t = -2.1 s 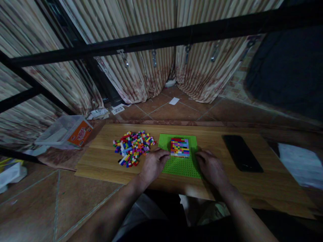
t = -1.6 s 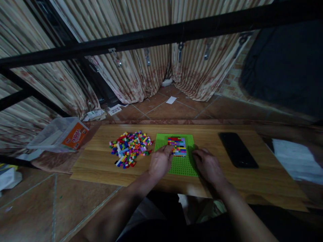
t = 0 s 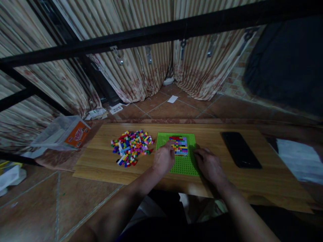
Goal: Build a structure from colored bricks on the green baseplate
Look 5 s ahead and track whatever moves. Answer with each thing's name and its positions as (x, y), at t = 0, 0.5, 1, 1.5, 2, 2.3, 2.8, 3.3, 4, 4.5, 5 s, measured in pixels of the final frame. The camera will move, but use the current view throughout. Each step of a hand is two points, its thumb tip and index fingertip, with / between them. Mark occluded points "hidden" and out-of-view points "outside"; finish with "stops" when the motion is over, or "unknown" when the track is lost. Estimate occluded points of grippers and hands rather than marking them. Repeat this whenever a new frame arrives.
small dark green brick: (149, 152) (149, 152) (149, 152) (149, 152) (157, 152) (167, 152) (171, 151) (171, 150) (169, 149) (169, 144) (170, 144)
left hand: (172, 151)/(175, 145) (171, 151)/(174, 145) (146, 155)/(150, 151) (147, 154)/(149, 154) (154, 155)/(156, 155) (166, 153)/(167, 153) (170, 153)/(171, 152) (172, 153)/(172, 153) (168, 151)/(170, 150) (171, 147)/(168, 141) (172, 148)/(171, 142)

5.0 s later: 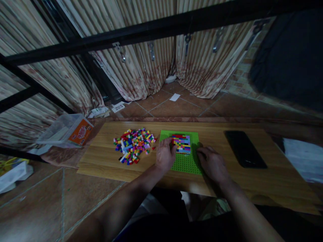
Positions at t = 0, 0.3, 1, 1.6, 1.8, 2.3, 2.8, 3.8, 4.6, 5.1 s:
small red brick: (153, 148) (153, 148) (153, 148) (171, 147) (171, 145) (173, 145) (172, 145) hidden hidden hidden
left hand: (174, 147)/(173, 140) (175, 147)/(174, 140) (151, 150)/(153, 151) (171, 151)/(171, 152) (171, 150)/(170, 151) (172, 149)/(174, 150) (170, 148)/(174, 146) (172, 148)/(172, 145) (153, 141)/(155, 140) (153, 149)/(158, 149)

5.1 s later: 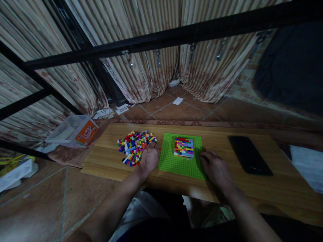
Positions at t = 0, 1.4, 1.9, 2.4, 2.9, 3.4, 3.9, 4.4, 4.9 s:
small colored brick: (158, 151) (175, 151) (175, 152) (176, 151) (175, 151) hidden hidden hidden hidden
left hand: (156, 151)/(160, 151) (175, 153)/(178, 153) (173, 155)/(177, 151) (174, 154)/(179, 146) (174, 153)/(177, 153) (177, 151)/(174, 145) (171, 149)/(170, 145) (154, 147)/(157, 146) (152, 149)/(159, 147)

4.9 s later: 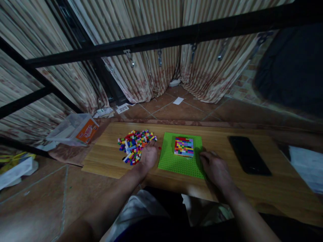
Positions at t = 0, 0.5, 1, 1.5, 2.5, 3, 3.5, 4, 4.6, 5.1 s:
small yellow brick: hidden (152, 144) (171, 149) (175, 146) hidden hidden hidden hidden hidden hidden
small red brick: (160, 148) (160, 148) hidden hidden hidden hidden (159, 149) (168, 152) (174, 152) (175, 152)
left hand: (152, 149)/(159, 146) (153, 145)/(155, 147) (169, 150)/(175, 150) (172, 150)/(178, 150) (175, 148)/(175, 143) (160, 142)/(163, 140) (157, 151)/(159, 152) (167, 153)/(169, 154) (174, 153)/(175, 154) (175, 153)/(175, 155)

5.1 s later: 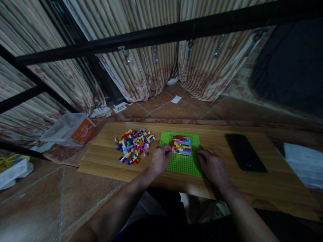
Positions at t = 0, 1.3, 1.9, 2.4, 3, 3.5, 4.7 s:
green baseplate with brick structure: (180, 153) (180, 153) (177, 156) (179, 158) (170, 150) (167, 150) (169, 150)
small red brick: hidden hidden (156, 144) (156, 144) (156, 144) (151, 151) hidden
left hand: (172, 152)/(173, 154) (173, 149)/(173, 151) (112, 146)/(116, 147) (110, 143)/(112, 140) (114, 139)/(118, 135) stops
right hand: (200, 155)/(196, 154) (198, 152)/(196, 149) (180, 156)/(185, 142) (179, 157)/(194, 148) (167, 149)/(184, 143) (144, 152)/(144, 147) (175, 140)/(172, 141)

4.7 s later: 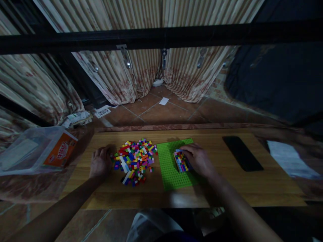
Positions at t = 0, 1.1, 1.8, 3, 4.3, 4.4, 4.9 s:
green baseplate with brick structure: (181, 163) (181, 163) (182, 164) (179, 155) stops
right hand: (184, 150)/(179, 151) (182, 151)/(179, 152) (181, 153)/(178, 154) (180, 161)/(179, 142) (190, 143)/(186, 145) stops

